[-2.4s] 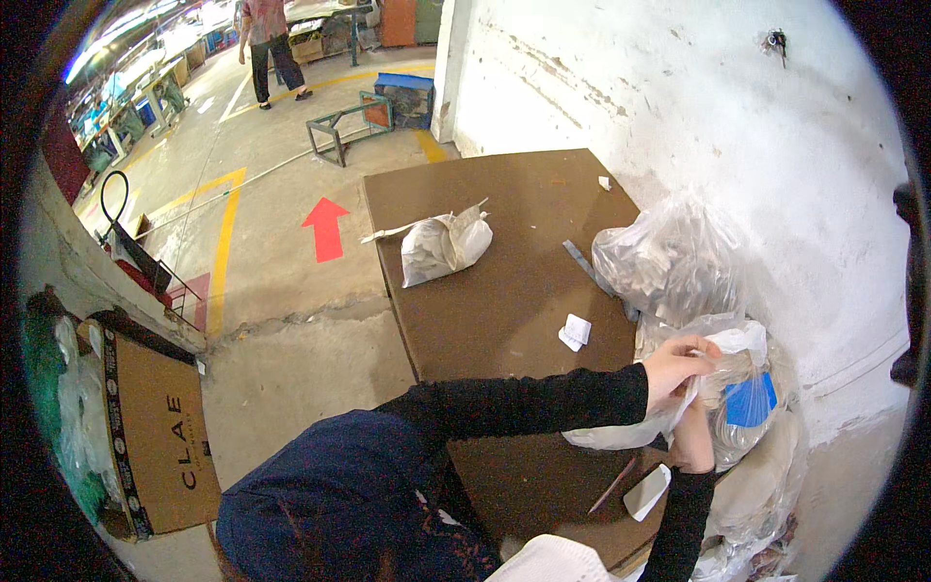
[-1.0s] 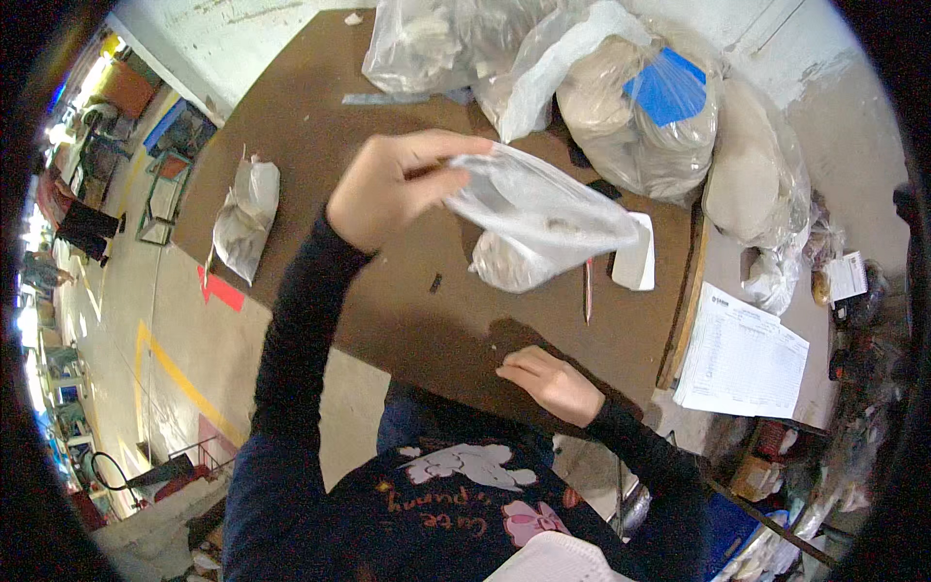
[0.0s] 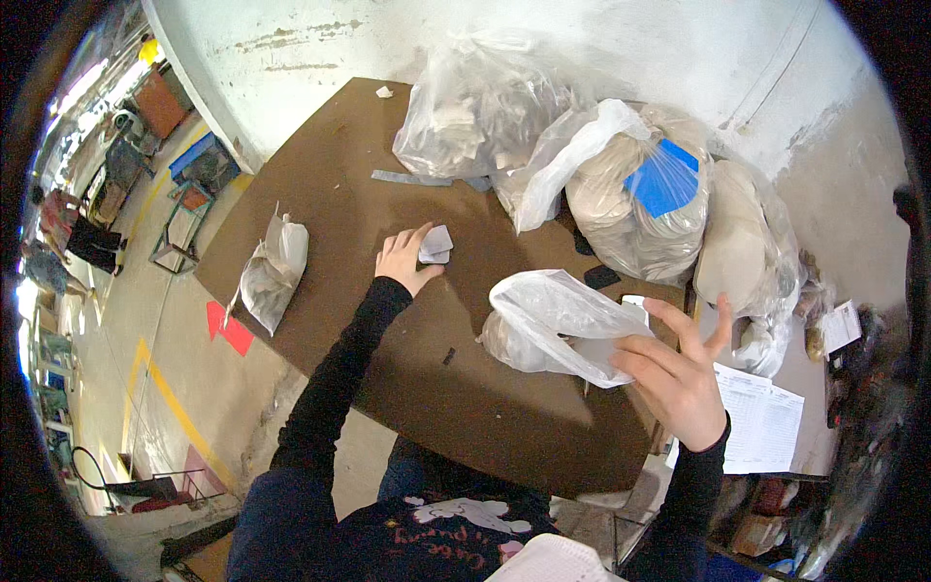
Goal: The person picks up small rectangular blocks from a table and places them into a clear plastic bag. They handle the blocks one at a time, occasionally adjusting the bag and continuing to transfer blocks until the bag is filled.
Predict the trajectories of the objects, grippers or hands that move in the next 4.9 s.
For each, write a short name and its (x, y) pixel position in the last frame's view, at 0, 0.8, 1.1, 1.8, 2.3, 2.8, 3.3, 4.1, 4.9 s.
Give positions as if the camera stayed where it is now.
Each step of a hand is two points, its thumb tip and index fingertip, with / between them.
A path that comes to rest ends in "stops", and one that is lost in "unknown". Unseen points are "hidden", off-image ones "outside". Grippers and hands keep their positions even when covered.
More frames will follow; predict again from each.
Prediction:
translucent plastic bag of small pieces: (553, 326) (549, 335) (565, 307) (555, 323) (542, 380) (534, 366) (543, 381) (543, 377) (578, 369)
small white square card: (433, 256) (428, 247) (401, 194) (599, 325) (555, 384) (520, 373) (541, 367) (531, 374) hidden
small white square card: (436, 240) (459, 257) (459, 257) (459, 257) (459, 257) (459, 257) (459, 257) (459, 257) hidden
left hand: (433, 266)/(427, 223) (432, 264)/(428, 204) (413, 208)/(415, 173) (527, 314)/(547, 279) (613, 469)/(660, 415) (575, 448)/(619, 377) (593, 481)/(634, 417) (597, 480)/(633, 450) (483, 347)/(484, 294)
right hand: (628, 371)/(622, 360) (617, 380)/(606, 367) (616, 380)/(605, 353) (600, 339)/(603, 339) (551, 411)/(553, 386) (534, 402)/(524, 379) (560, 386)/(548, 355) (530, 391)/(521, 380) (561, 365)/(567, 344)

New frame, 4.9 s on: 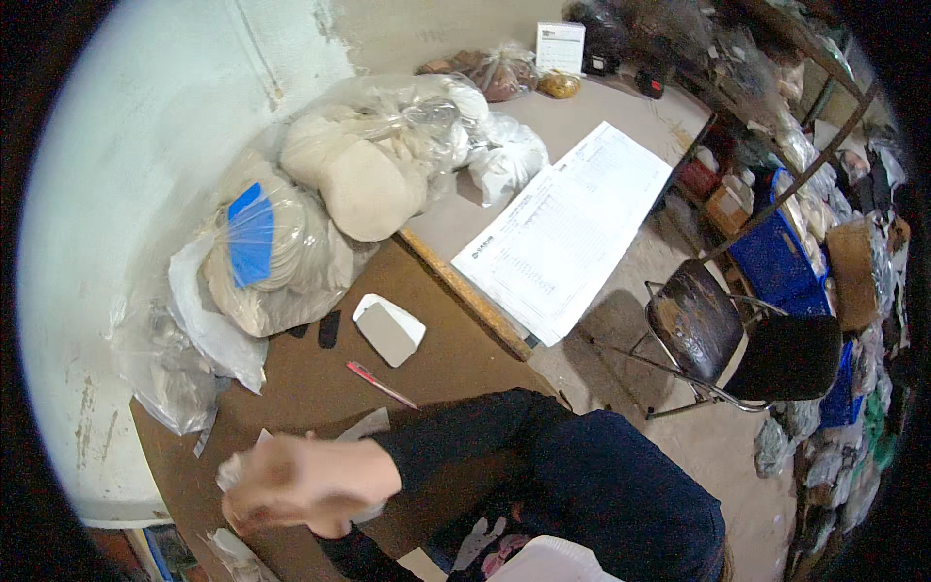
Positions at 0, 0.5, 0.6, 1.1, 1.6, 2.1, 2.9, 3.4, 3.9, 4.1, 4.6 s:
translucent plastic bag of small pieces: (356, 436) (303, 453) (326, 446) (290, 433) (295, 368) (198, 428) (325, 429) (305, 473) (317, 471) stops
left hand: (320, 484)/(285, 456) (262, 473)/(247, 442) (285, 466)/(273, 439) (208, 416)/(221, 395) (218, 423)/(226, 405) (216, 436)/(221, 419) (235, 458)/(236, 441) (237, 458)/(236, 440) (241, 460)/(242, 438) (247, 463)/(244, 447) (259, 465)/(239, 449)
right hand: (264, 520)/(252, 507) (253, 396)/(251, 393) (246, 370)/(246, 364) (264, 372)/(271, 367) (226, 419)/(211, 388) (237, 413)/(238, 399) (236, 445)/(240, 437) (238, 427)/(235, 411) (246, 445)/(248, 437) (247, 446)/(248, 436) (240, 456)/(232, 445)

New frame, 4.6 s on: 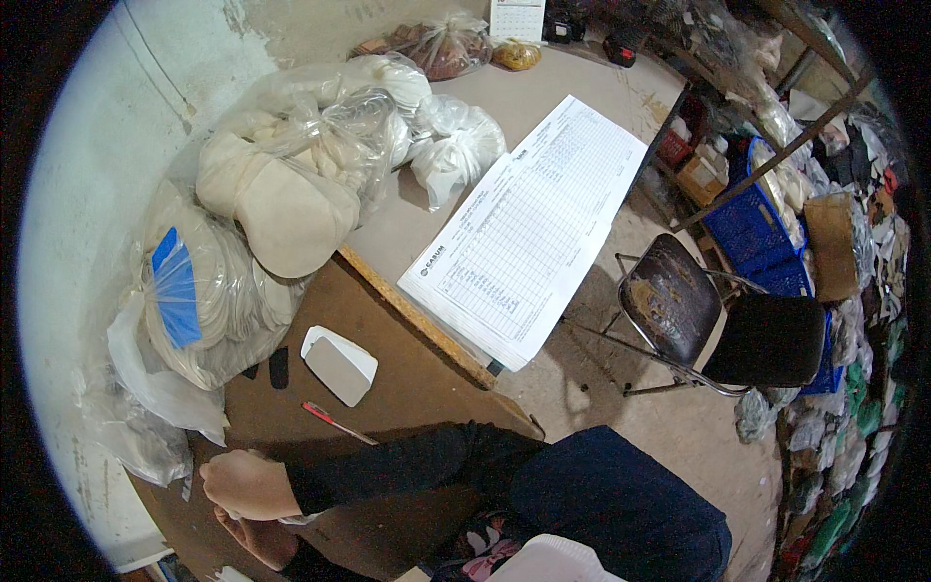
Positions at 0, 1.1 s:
translucent plastic bag of small pieces: (298, 519) (276, 484)
left hand: (242, 512)/(220, 496) (272, 479)/(266, 473)
right hand: (221, 519)/(211, 508) (216, 457)/(212, 451)

